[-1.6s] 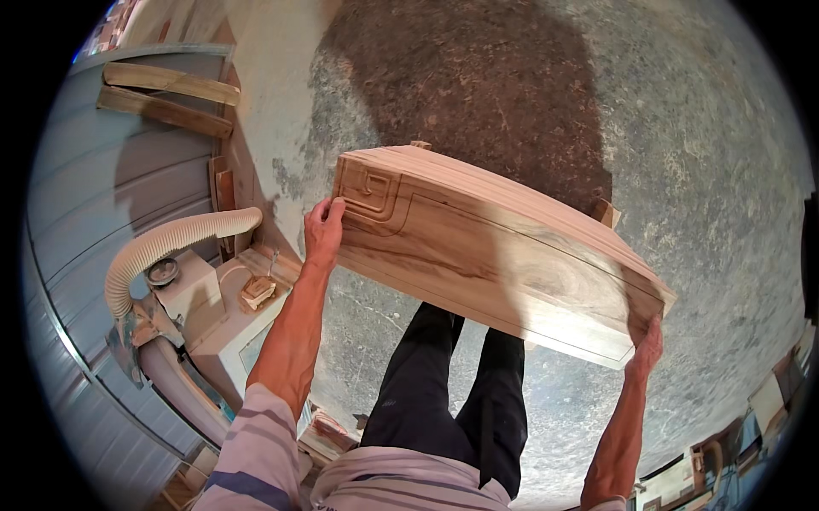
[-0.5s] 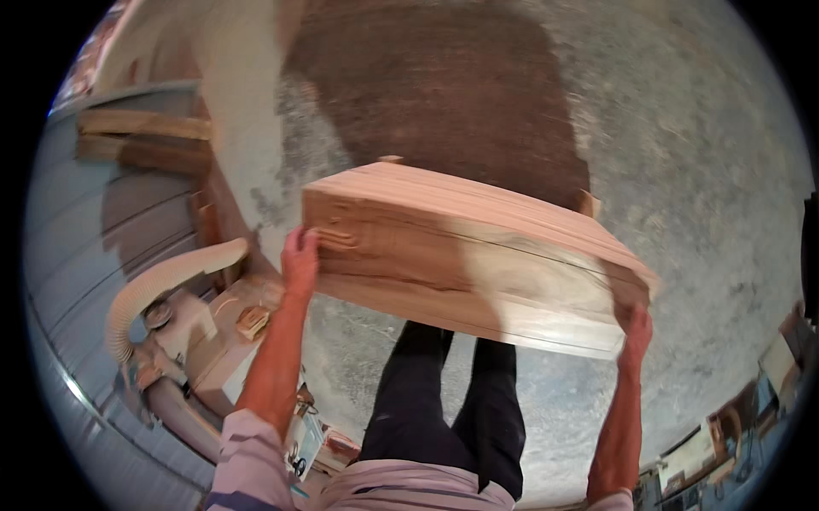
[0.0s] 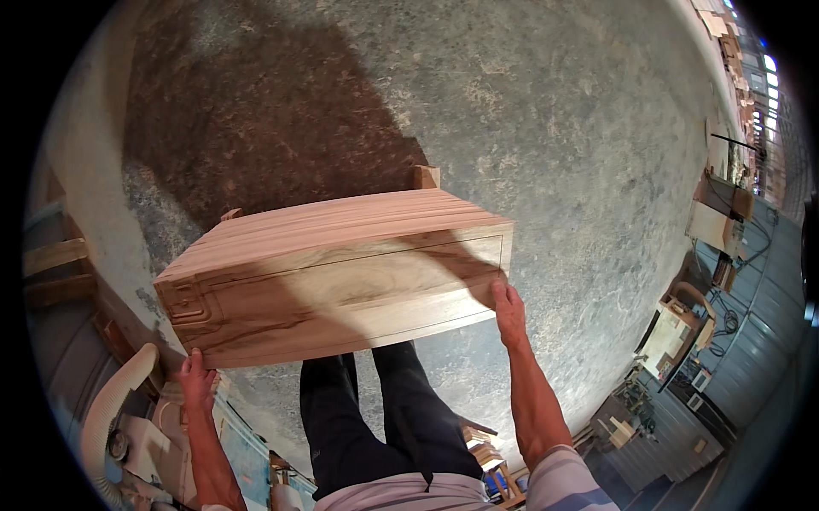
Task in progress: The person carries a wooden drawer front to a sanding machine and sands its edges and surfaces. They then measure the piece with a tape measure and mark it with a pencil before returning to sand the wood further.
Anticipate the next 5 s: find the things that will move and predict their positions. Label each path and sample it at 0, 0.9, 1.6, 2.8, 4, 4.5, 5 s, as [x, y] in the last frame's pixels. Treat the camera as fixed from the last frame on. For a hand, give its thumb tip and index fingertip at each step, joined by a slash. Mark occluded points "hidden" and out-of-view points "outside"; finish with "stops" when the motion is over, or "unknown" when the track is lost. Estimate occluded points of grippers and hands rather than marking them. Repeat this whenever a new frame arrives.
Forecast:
carved wooden drawer front: [343, 296] [326, 297] [358, 292] [360, 283] [335, 288] stops
left hand: [193, 350]/[200, 350] [205, 346]/[207, 350] [383, 269]/[375, 238] [312, 324]/[305, 300] [233, 394]/[236, 386] [263, 410]/[265, 399] [249, 414]/[252, 409]
right hand: [497, 283]/[493, 285] [504, 292]/[498, 294] [437, 327]/[422, 325] [435, 327]/[425, 338] [464, 358]/[454, 357] [465, 381]/[458, 380] [454, 416]/[450, 413]

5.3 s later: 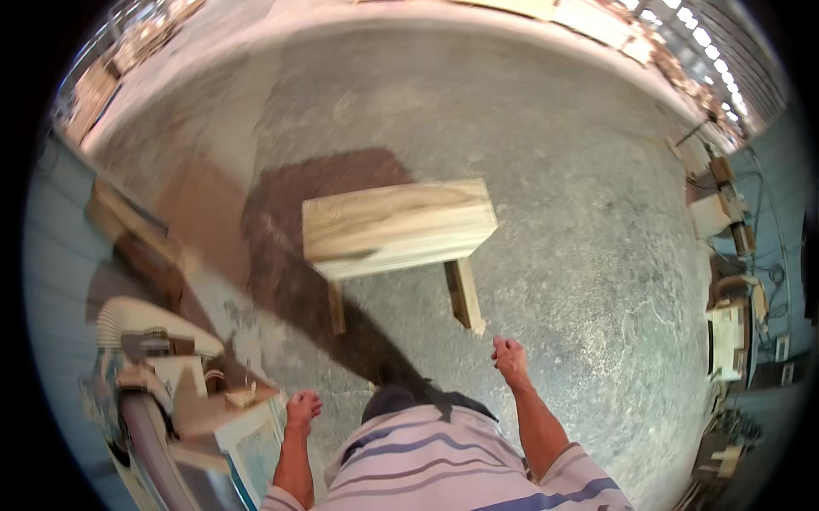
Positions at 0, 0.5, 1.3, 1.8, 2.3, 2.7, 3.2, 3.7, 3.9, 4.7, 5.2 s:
left hand: [310, 393]/[312, 395] [349, 475]/[348, 474] outside outside outside outside outside [544, 507]/[540, 502] outside outside outside
right hand: [496, 339]/[495, 351] [503, 365]/[502, 373] [451, 399]/[458, 403] [420, 418]/[428, 416] [341, 465]/[350, 460] [351, 490]/[357, 486] outside outside outside outside outside

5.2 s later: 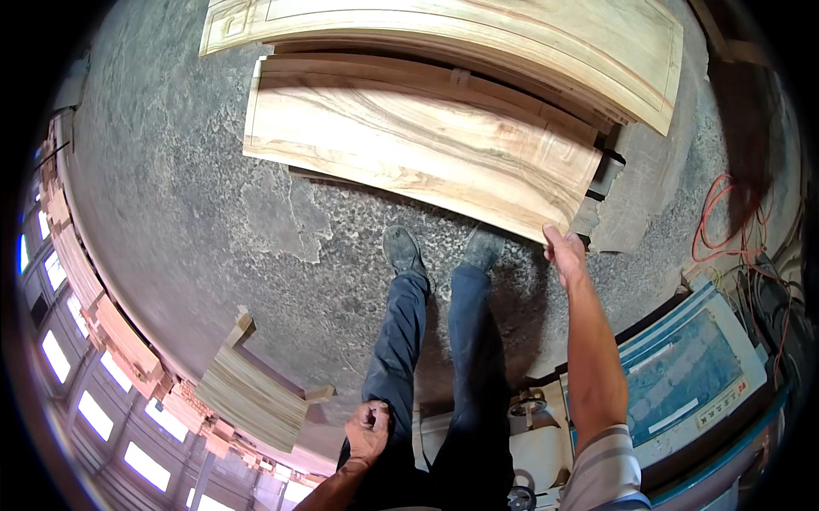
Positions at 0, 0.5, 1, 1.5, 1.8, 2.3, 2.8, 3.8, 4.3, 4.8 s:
carved wooden drawer front: [420, 138] [401, 191] [328, 286] [266, 450] [182, 470] [220, 461] [235, 462] outside outside outside
left hand: [382, 407]/[381, 411] [387, 318]/[392, 317] [295, 315]/[320, 295] [290, 413]/[322, 381] [220, 489]/[222, 450] [237, 500]/[220, 457] outside/[237, 481] outside outside outside
right hand: [545, 227]/[547, 235] [498, 334]/[500, 320] [401, 466]/[404, 428] outside unknown

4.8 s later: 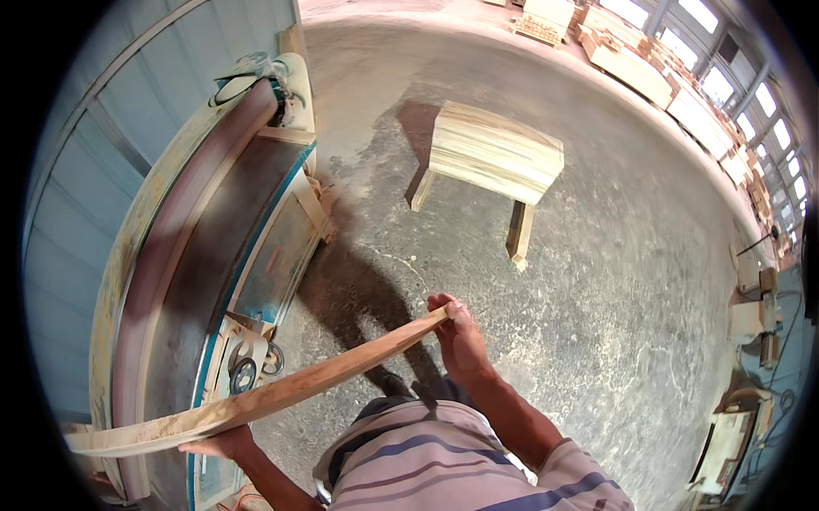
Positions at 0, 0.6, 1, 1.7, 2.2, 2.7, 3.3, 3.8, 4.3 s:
carved wooden drawer front: [269, 399] [265, 365] [270, 304] [220, 285] [209, 277] [221, 283] [204, 281] [202, 272] [195, 293]
left hand: [180, 448]/[181, 412] [217, 463]/[220, 438] [222, 412]/[224, 400] [210, 381]/[214, 369] [211, 359]/[217, 352] [235, 362]/[256, 374] [207, 405]/[212, 431] [198, 401]/[201, 421] [182, 423]/[180, 427]
right hand: [453, 305]/[441, 297] [350, 238]/[349, 247] [324, 193]/[325, 205] [283, 172]/[287, 172] [289, 174]/[291, 178] [283, 167]/[287, 170] [274, 160]/[277, 169] [270, 163]/[272, 169] [233, 217]/[239, 215]

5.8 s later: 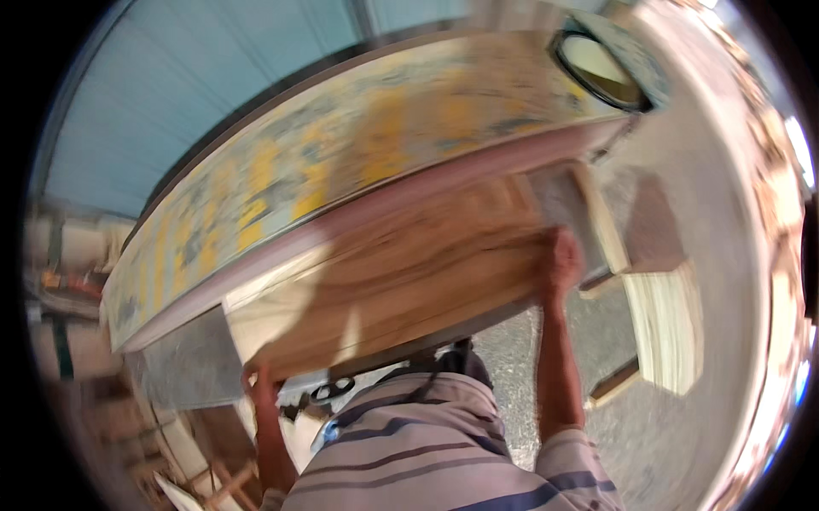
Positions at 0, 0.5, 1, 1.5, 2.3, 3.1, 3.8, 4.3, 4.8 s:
carved wooden drawer front: [390, 284] [379, 289] [355, 302] [360, 299] [283, 394] stops
left hand: [260, 362]/[249, 366] [277, 360]/[264, 364] [253, 363]/[243, 365] [279, 399]/[269, 401] [447, 484]/[453, 477] [421, 505]/[428, 499] [408, 473]/[418, 475] stops
right hand: [563, 236]/[552, 242] [577, 223]/[565, 224] [541, 239]/[531, 239] [541, 252]/[552, 234] [325, 423]/[328, 418] [333, 504]/[336, 494] [364, 490]/[365, 486] [379, 490]/[379, 488] [380, 487]/[381, 483]

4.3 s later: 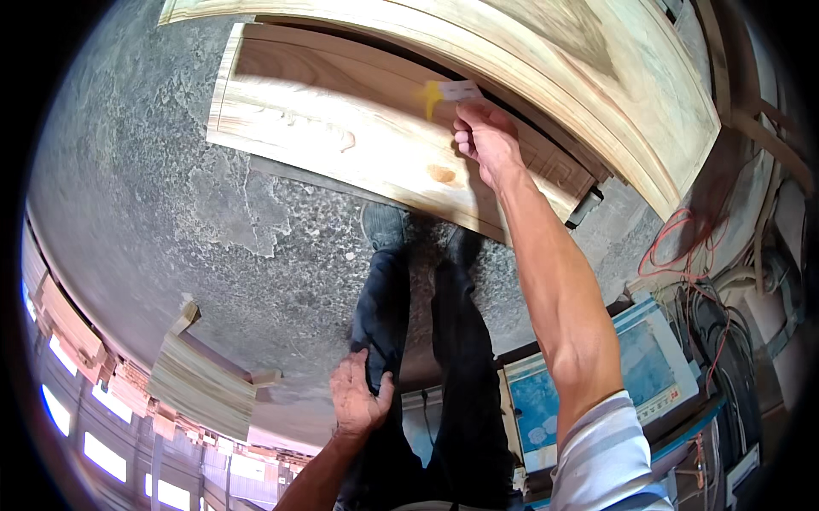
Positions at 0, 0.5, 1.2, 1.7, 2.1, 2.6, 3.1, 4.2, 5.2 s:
white paper label with yellow tape: [452, 92] [449, 105] [426, 132] [439, 132] [444, 134] [451, 141] [466, 347] outside [172, 460]
left hand: [386, 379]/[364, 353] [387, 377]/[368, 354] [388, 376]/[370, 354] [392, 376]/[373, 355] [394, 376]/[376, 355] [394, 376]/[377, 355] [419, 368]/[412, 352] [330, 510]/[336, 500] [202, 471]/[210, 468]
right hand: [461, 107]/[462, 114] [460, 98]/[456, 111] [410, 170]/[412, 181] [412, 171]/[419, 186] [415, 169]/[417, 181] [424, 173]/[424, 186] [513, 328]/[494, 331] outside [171, 453]/[179, 456]

